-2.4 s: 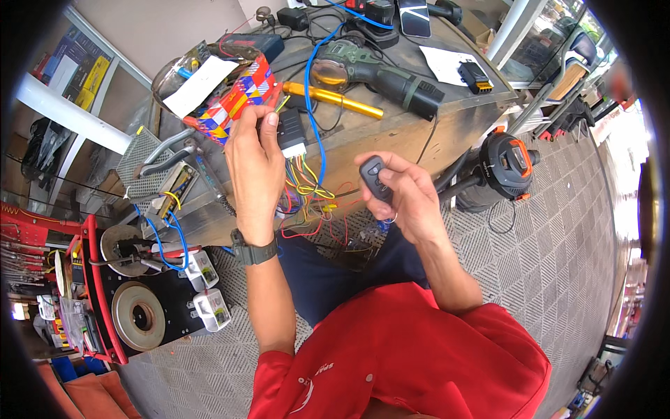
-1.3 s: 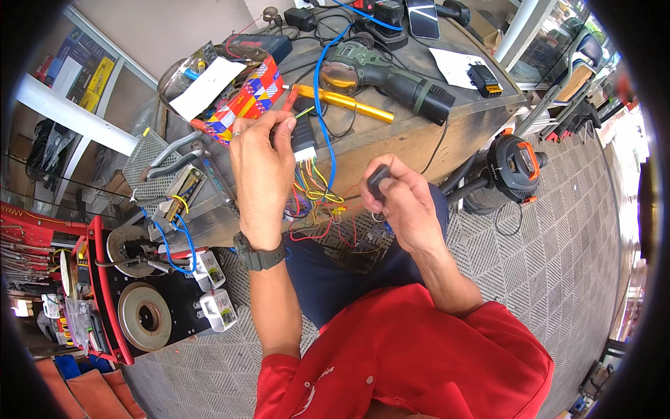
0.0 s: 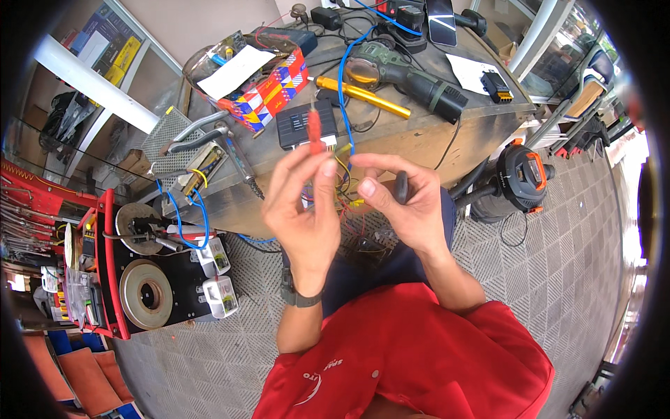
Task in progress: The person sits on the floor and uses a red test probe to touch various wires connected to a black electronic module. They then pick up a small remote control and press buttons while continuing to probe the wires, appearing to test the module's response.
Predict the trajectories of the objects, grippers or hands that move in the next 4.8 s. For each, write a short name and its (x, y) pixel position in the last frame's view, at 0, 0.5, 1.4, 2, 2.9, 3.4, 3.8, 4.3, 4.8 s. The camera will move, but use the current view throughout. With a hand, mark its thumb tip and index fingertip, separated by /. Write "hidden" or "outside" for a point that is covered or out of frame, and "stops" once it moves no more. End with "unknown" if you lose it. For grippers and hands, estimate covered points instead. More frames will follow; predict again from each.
black key fob remote: (401, 188) (463, 213) (462, 260) (467, 257) (479, 192) (419, 129) (428, 114) (432, 158) (430, 161)
red test probe: (315, 130) (394, 255) (409, 278) (430, 257) (446, 145) (378, 109) (372, 110) stops
multicolored wire harness: (340, 183) (330, 188) stops
left hand: (330, 166)/(325, 155) (391, 251)/(393, 254) (435, 276)/(413, 265) (365, 240)/(354, 233) (348, 221)/(342, 236) (341, 239)/(342, 233) (336, 242)/(340, 231) (327, 244)/(333, 236) (330, 245)/(336, 240)
right hand: (358, 185)/(357, 167) (438, 204)/(436, 201) (435, 269)/(428, 256) (434, 264)/(435, 253) (446, 179)/(449, 171) (396, 121)/(405, 116) (401, 128)/(407, 88) (437, 170)/(411, 127) (436, 175)/(412, 147)

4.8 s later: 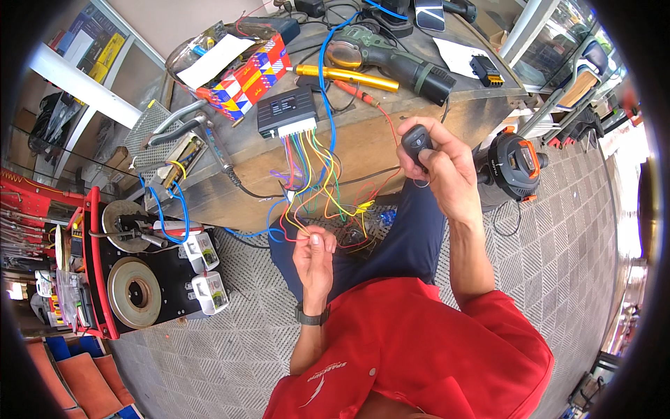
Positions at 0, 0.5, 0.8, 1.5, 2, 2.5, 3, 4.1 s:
black key fob remote: (417, 145) (370, 130) (300, 106) (318, 95) (318, 101) (321, 97) (321, 97) (319, 77)
right hand: (423, 159)/(397, 130) (381, 140)/(345, 120) (308, 108)/(288, 100) (321, 105)/(302, 98) (323, 107)/(303, 100) (322, 106)/(307, 99) (321, 105)/(307, 98) (285, 110)/(291, 86)

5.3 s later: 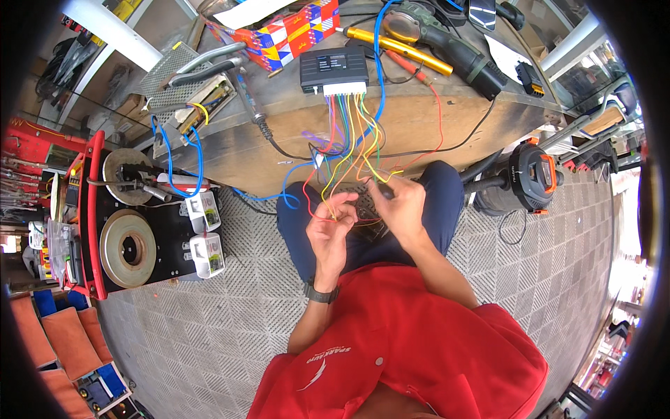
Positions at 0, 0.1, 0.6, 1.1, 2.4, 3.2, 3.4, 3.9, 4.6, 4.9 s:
black key fob remote: (385, 191) (395, 180) (403, 175) (412, 170) (406, 174) (400, 197) (421, 212) (437, 83) (467, 159) (419, 153)
red test probe: (406, 65) (406, 65) (406, 65) (406, 65) (406, 65) (406, 65) (406, 65) (402, 64) (430, 120) (378, 120)
left hand: (351, 220)/(345, 199) (347, 220)/(341, 205) (345, 207)/(339, 200) (303, 190)/(320, 181) (307, 185)/(315, 175) (305, 188)/(303, 183) (298, 197)/(293, 196) (276, 136)/(281, 102) (321, 87)/(325, 59) (323, 87)/(325, 58)
right hand: (371, 181)/(373, 170) (380, 170)/(380, 161) (388, 166)/(387, 158) (396, 163)/(398, 156) (391, 166)/(397, 155) (385, 186)/(392, 177) (403, 191)/(408, 187) (418, 78)/(432, 75) (440, 141)/(450, 141) (396, 144)/(407, 142)

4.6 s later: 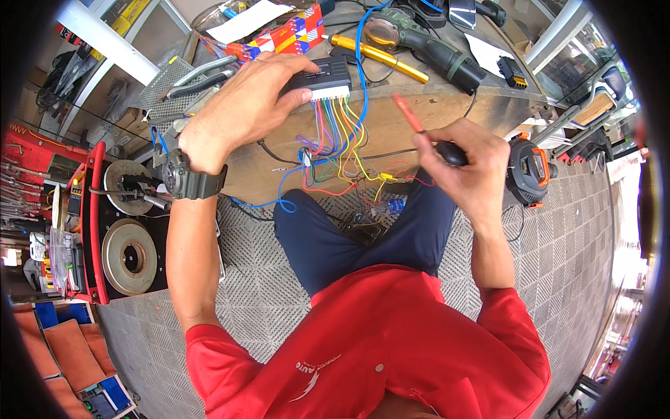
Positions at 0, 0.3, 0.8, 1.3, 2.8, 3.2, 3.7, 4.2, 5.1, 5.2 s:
black key fob remote: (451, 153) (404, 150) (383, 154) (373, 149) (367, 138) (438, 129) (450, 82) (432, 76) (450, 199) (410, 220)
red test probe: (411, 117) (362, 121) (347, 124) (339, 123) (333, 117) (397, 102) (426, 64) (415, 64) stops
left hand: (308, 94)/(311, 68) (310, 94)/(311, 67) (309, 94)/(311, 67) (309, 94)/(311, 67) (311, 94)/(312, 66) (309, 95)/(311, 67) (308, 97)/(309, 67) (309, 100)/(309, 64) (356, 201)/(345, 191) (359, 190)/(349, 179)
right hand: (423, 138)/(433, 137) (381, 143)/(391, 141) (363, 146)/(377, 143) (352, 147)/(368, 141) (344, 139)/(363, 137) (411, 126)/(423, 127) (438, 80)/(453, 77) (441, 73)/(447, 70) (417, 191)/(419, 191) (390, 214)/(390, 210)

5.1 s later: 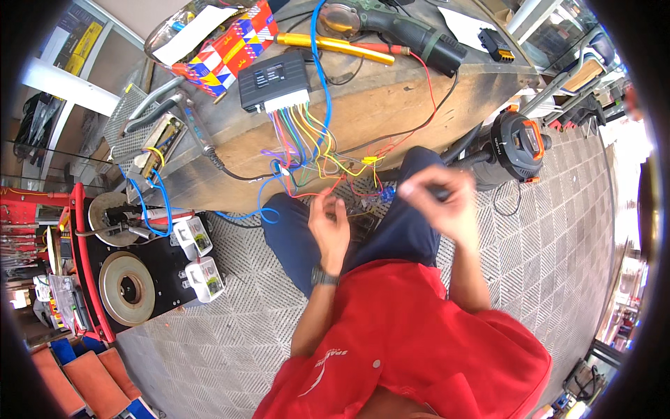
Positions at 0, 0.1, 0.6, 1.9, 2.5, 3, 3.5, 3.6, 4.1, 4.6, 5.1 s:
black key fob remote: (439, 193) (399, 215) (370, 204) (375, 193) (377, 229) (395, 174) (410, 179) (412, 180) (416, 193) (412, 188) (409, 193)
left hand: (341, 199)/(329, 190) (344, 187)/(332, 177) (338, 187)/(339, 186) (307, 210)/(317, 203) (310, 203)/(314, 200) (316, 198)/(312, 193) (328, 204)/(315, 193) (323, 217)/(308, 208) (274, 92)/(276, 61) (266, 97)/(261, 59) (304, 105)/(285, 48)
right hand: (402, 188)/(404, 187) (378, 212)/(377, 207) (354, 199)/(354, 186) (353, 189)/(349, 193) (374, 228)/(369, 222) (399, 178)/(382, 152) (413, 181)/(398, 161) (415, 184)/(401, 167) (418, 195)/(405, 178) (414, 192)/(402, 177) (411, 194)/(399, 181)

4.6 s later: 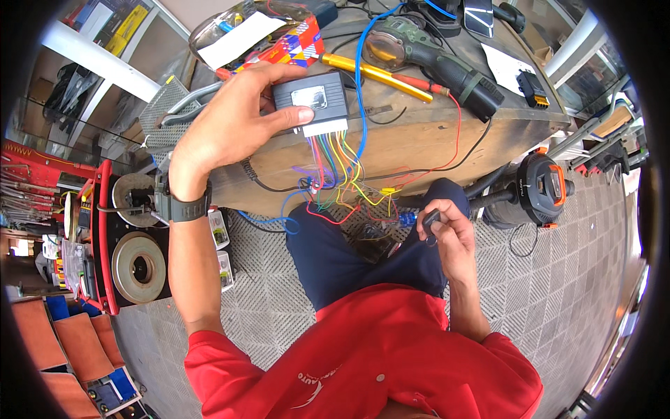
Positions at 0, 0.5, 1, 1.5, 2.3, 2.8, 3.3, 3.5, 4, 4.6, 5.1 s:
black key fob remote: (431, 222) (428, 226) (413, 219) (431, 230) (434, 226) (435, 227) (435, 227) (437, 227) (438, 227) (398, 231) (289, 253)
left hand: (306, 116)/(304, 76) (341, 129)/(329, 69) (324, 116)/(314, 67) (305, 122)/(301, 73) (305, 129)/(303, 78) (304, 129)/(302, 78) (301, 132)/(299, 78) (301, 128)/(299, 76) (295, 124)/(294, 72) (393, 240)/(398, 219) (284, 250)/(298, 244)
right hand: (433, 226)/(423, 210) (430, 228)/(420, 213) (416, 225)/(405, 208) (428, 232)/(422, 217) (434, 232)/(428, 217) (434, 232)/(429, 218) (435, 233)/(428, 219) (438, 234)/(431, 219) (437, 232)/(430, 217) (402, 239)/(416, 194) (447, 114)/(450, 86)

